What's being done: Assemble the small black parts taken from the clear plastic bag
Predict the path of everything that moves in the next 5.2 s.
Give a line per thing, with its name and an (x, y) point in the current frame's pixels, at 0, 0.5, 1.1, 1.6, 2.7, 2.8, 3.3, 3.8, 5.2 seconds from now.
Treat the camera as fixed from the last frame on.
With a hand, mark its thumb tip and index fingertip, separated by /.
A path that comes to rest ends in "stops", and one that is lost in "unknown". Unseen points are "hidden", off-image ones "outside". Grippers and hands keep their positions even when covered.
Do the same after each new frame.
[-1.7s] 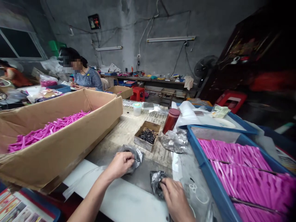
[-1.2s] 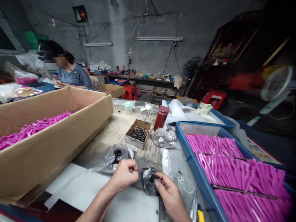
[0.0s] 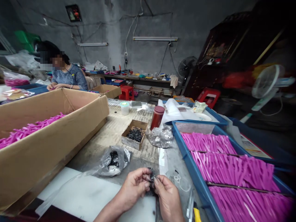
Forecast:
small black part: (152, 181) (152, 182) (152, 182) (152, 181) (147, 177) hidden hidden hidden hidden
left hand: (152, 184)/(152, 174) (153, 185)/(152, 174) (148, 184)/(152, 174) (145, 184)/(151, 171) (141, 176)/(145, 161) (136, 164)/(137, 150) (124, 140)/(127, 139) (114, 163)/(117, 166) (140, 174)/(142, 178)
right hand: (154, 178)/(152, 181) (155, 180)/(153, 182) (154, 181)/(152, 183) (154, 181)/(152, 183) (152, 179)/(150, 176) (153, 178)/(150, 176) (149, 183)/(145, 186) (149, 183)/(145, 186) (154, 184)/(146, 180)

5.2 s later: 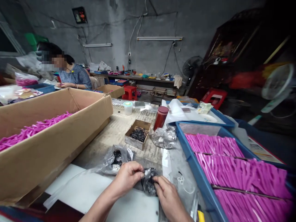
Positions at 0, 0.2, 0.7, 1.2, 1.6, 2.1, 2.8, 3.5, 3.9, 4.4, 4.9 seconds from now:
small black part: (144, 173) (147, 174) (155, 177) (158, 179) stops
left hand: (143, 173)/(145, 177) (146, 174)/(148, 178) (155, 176)/(153, 178) (159, 178)/(158, 181) (156, 180)/(158, 188) (156, 178)/(153, 184) (157, 179)/(158, 184) (158, 180)/(158, 183) (158, 179)/(158, 184) (158, 180)/(158, 188) (156, 181)/(158, 188)
right hand: (157, 184)/(149, 180) (157, 183)/(153, 182) (159, 179)/(159, 181) (161, 178)/(160, 180) (160, 180)/(159, 182) (157, 183)/(154, 184) (159, 181)/(156, 183) (160, 181)/(158, 184) stops

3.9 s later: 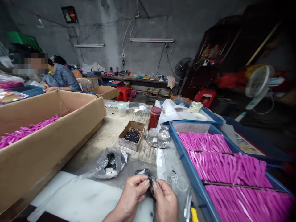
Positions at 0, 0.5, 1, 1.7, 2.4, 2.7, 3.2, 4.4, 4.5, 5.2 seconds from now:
small black part: (151, 181) (151, 181) (151, 182) (149, 181) (123, 138) hidden hidden hidden hidden hidden
small black part: hidden hidden hidden hidden hidden hidden hidden (120, 161) (127, 166) (149, 184)
left hand: (150, 181)/(151, 185) (151, 182)/(151, 190) (149, 183)/(151, 189) (148, 183)/(149, 189) (121, 140)/(124, 140) (108, 162)/(111, 167) (109, 164)/(112, 167) (118, 164)/(123, 165) (125, 169)/(129, 169) (150, 183)/(148, 185)
right hand: (154, 181)/(151, 186) (153, 181)/(150, 187) (153, 182)/(151, 188) (149, 180)/(148, 187) (151, 182)/(148, 181) (150, 184)/(148, 182) (148, 183)/(146, 183) (150, 185)/(145, 187) (150, 185)/(144, 183) (152, 187)/(149, 182)

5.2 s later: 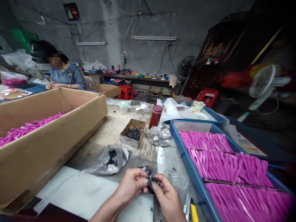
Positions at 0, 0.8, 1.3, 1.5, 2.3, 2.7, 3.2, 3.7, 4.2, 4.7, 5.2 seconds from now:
small black part: (150, 180) (150, 180) (150, 181) (150, 181) (150, 181) (150, 182) (150, 181) (149, 178) (149, 177) (148, 175) (131, 130)
left hand: (151, 179)/(149, 181) (151, 178)/(149, 182) (151, 179)/(149, 183) (151, 179)/(148, 183) (151, 180)/(149, 184) (151, 180)/(149, 185) (152, 181)/(150, 187) (151, 178)/(148, 183) (151, 176)/(147, 181) (149, 173)/(146, 178) (131, 132)/(132, 130)
right hand: (153, 183)/(150, 178) (152, 183)/(151, 179) (151, 184)/(151, 180) (151, 184)/(152, 181) (151, 184)/(153, 182) (151, 184)/(154, 182) (151, 181)/(154, 179) (149, 178)/(152, 174) (149, 177)/(152, 174) (150, 175)/(152, 172) (152, 178)/(150, 176)

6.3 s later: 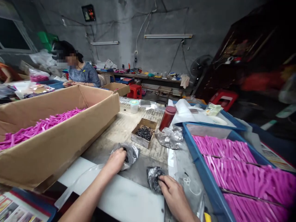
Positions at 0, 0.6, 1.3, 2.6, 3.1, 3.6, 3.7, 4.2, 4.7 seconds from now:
small black part: hidden hidden (144, 165) (164, 176) (165, 177) (162, 178) (163, 178) (164, 177) (160, 182)
left hand: (124, 156)/(126, 159) (123, 154)/(125, 157) (143, 168)/(147, 169) (166, 177)/(163, 179) (166, 178)/(166, 181) (164, 174)/(162, 176) (164, 176)/(162, 178) (165, 178)/(166, 181) (161, 184)/(159, 187)
right hand: (161, 180)/(156, 180) (160, 182)/(155, 184) (161, 178)/(159, 175) (166, 176)/(166, 174) (167, 176)/(166, 179) (167, 178)/(164, 176) (166, 180)/(163, 177) (165, 179)/(166, 177) (162, 185)/(162, 180)

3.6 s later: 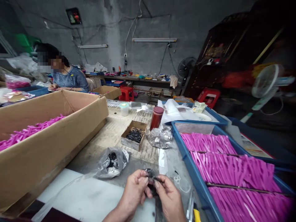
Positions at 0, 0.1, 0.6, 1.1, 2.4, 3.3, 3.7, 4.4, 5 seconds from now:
small black part: (151, 181) (151, 181) (152, 180) (148, 186) (140, 204) (138, 199) (138, 196) stops
left hand: (152, 177)/(151, 179) (152, 179)/(150, 181) (152, 181)/(154, 183) (148, 188)/(147, 191) (138, 205)/(138, 213) (138, 197)/(137, 203) (138, 194)/(138, 199) (139, 194)/(138, 201) (140, 194)/(139, 203)
right hand: (155, 181)/(153, 179) (155, 182)/(152, 180) (153, 182)/(154, 179) (150, 188)/(149, 183) (141, 212)/(142, 200) (138, 203)/(140, 194) (139, 199)/(141, 191) (138, 198)/(141, 192) (138, 196)/(140, 189)

